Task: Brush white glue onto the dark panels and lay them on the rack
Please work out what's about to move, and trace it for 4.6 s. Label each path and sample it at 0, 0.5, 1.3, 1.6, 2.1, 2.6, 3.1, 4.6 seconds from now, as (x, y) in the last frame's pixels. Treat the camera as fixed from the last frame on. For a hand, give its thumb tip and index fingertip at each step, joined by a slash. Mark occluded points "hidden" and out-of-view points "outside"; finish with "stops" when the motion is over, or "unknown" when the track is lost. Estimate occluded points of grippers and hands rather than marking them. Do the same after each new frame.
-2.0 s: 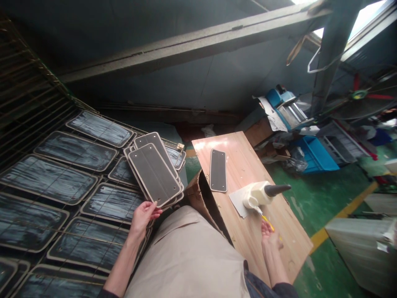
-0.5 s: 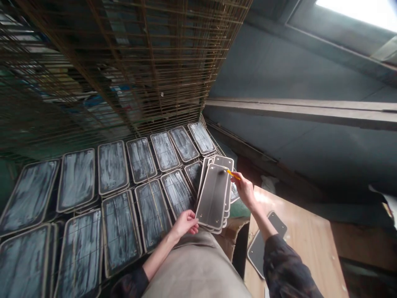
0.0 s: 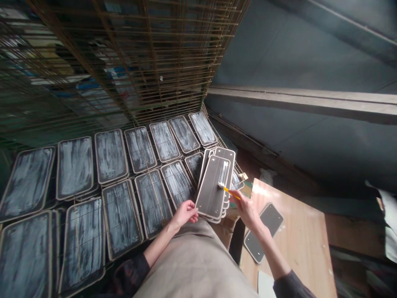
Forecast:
yellow-handled glue brush: (228, 191) (221, 206) (217, 176) (221, 162) (210, 205) (229, 176) (225, 171) (231, 186)
left hand: (200, 208)/(195, 210) (200, 208)/(196, 209) (199, 207)/(197, 195) stops
right hand: (233, 198)/(229, 193) (229, 208)/(223, 206) (222, 178)/(218, 176) (223, 165)/(220, 162) (216, 210)/(211, 207) (234, 178)/(231, 176) (228, 177)/(224, 173) (237, 192)/(235, 188)

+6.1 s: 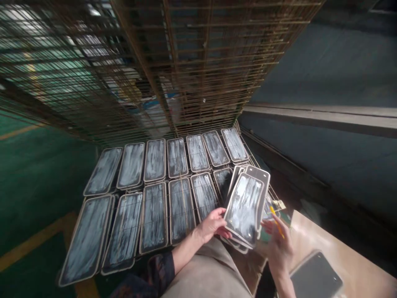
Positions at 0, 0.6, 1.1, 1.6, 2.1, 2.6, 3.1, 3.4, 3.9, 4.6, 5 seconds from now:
yellow-handled glue brush: (276, 220) (265, 213) (265, 215) (263, 213) (262, 215) (270, 200) (270, 189) (267, 183) (259, 226) (264, 192) (261, 183)
dark panel with beige border: (245, 205) (226, 176) (178, 154) stops
left hand: (228, 224)/(229, 215) (207, 179)/(211, 169) (174, 168)/(171, 166) unknown
right hand: (274, 228)/(275, 217) (253, 225)/(252, 215) (253, 223)/(252, 214) (253, 224)/(250, 215) (251, 226)/(248, 218) (265, 214)/(260, 203) (272, 196)/(268, 189) (268, 190)/(265, 184) (264, 234)/(257, 227) (273, 193)/(268, 192) (264, 190)/(260, 186)

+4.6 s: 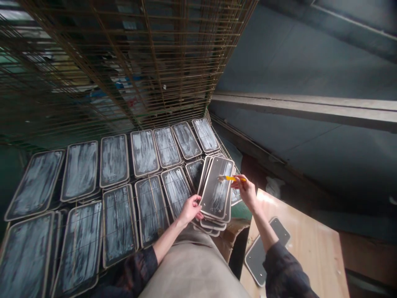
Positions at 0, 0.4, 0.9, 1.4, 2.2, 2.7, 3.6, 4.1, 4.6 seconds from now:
yellow-handled glue brush: (231, 179) (228, 170) (226, 165) (222, 178) (214, 211) (225, 188) (238, 195) (236, 168) (248, 200)
left hand: (206, 205)/(202, 200) (204, 206)/(201, 195) (204, 205)/(202, 195) (204, 205)/(202, 195) (203, 206)/(202, 195) (203, 205)/(202, 195) (203, 206)/(203, 196) (205, 205)/(202, 195) (207, 199)/(209, 191)
right hand: (237, 179)/(234, 179) (230, 177)/(227, 174) (229, 169)/(226, 166) (227, 176)/(223, 176) (223, 216)/(217, 214) (232, 194)/(229, 192) (247, 195)/(243, 195) (241, 170)/(237, 168) (239, 203)/(237, 197)

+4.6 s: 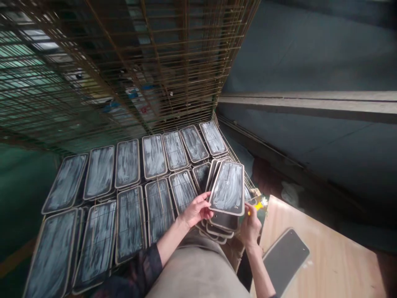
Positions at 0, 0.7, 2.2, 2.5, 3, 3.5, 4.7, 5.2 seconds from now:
yellow-handled glue brush: (256, 208) (251, 207) (244, 208) (246, 208) (247, 208) (248, 207) (233, 213) (251, 206)
dark panel with beige border: (227, 188) (200, 202) (85, 247) (82, 247) (78, 248) (90, 234) stops
dark panel with beige border: (225, 217) (218, 194) (209, 199) (210, 199) (209, 200) (207, 203) (200, 207) (222, 194)
left hand: (211, 204)/(214, 196) (175, 212)/(186, 196) (57, 294)/(66, 281) (53, 295)/(60, 284) outside/(59, 288) (84, 293)/outside (188, 195)/(188, 195) (217, 184)/(216, 177)
right hand: (247, 211)/(244, 204) (229, 210)/(234, 203) (220, 207)/(235, 203) (221, 207)/(236, 203) (220, 206)/(235, 204) (221, 206)/(235, 204) (214, 226)/(215, 227) (230, 209)/(233, 206)

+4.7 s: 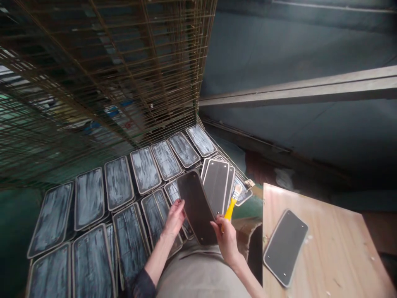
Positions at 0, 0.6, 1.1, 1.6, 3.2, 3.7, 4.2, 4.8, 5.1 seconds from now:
yellow-handled glue brush: (231, 207) (247, 196) (268, 223) outside outside outside outside outside outside
dark panel with beige border: (198, 208) (216, 192) (216, 192) (216, 193) (216, 192) (217, 193) stops
left hand: (185, 200)/(186, 201) (211, 184)/(209, 177) (204, 213)/(198, 214) (209, 220)/(201, 221) (210, 224)/(202, 217) (209, 223)/(201, 217) (210, 223)/(202, 218) stops
right hand: (215, 224)/(216, 224) (228, 205)/(231, 201) (271, 243)/(266, 230) outside outside outside outside outside outside

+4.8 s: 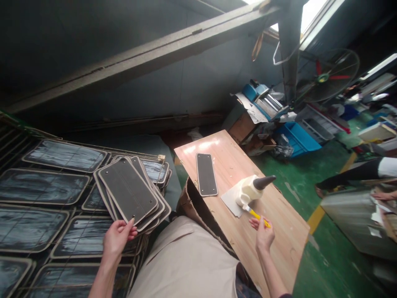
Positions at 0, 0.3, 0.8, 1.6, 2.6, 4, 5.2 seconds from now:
yellow-handled glue brush: (256, 215) (230, 195) (138, 173) (119, 170) (99, 165) (126, 197) (133, 192)
left hand: (137, 219)/(128, 225) (136, 218)/(128, 224) (129, 215)/(124, 222) (128, 217)/(125, 223) stops
right hand: (261, 216)/(261, 217) (234, 197)/(234, 193) (141, 175)/(140, 174) (124, 173)/(123, 172) (99, 167)/(99, 167) (126, 190)/(129, 191) (139, 190)/(138, 192)

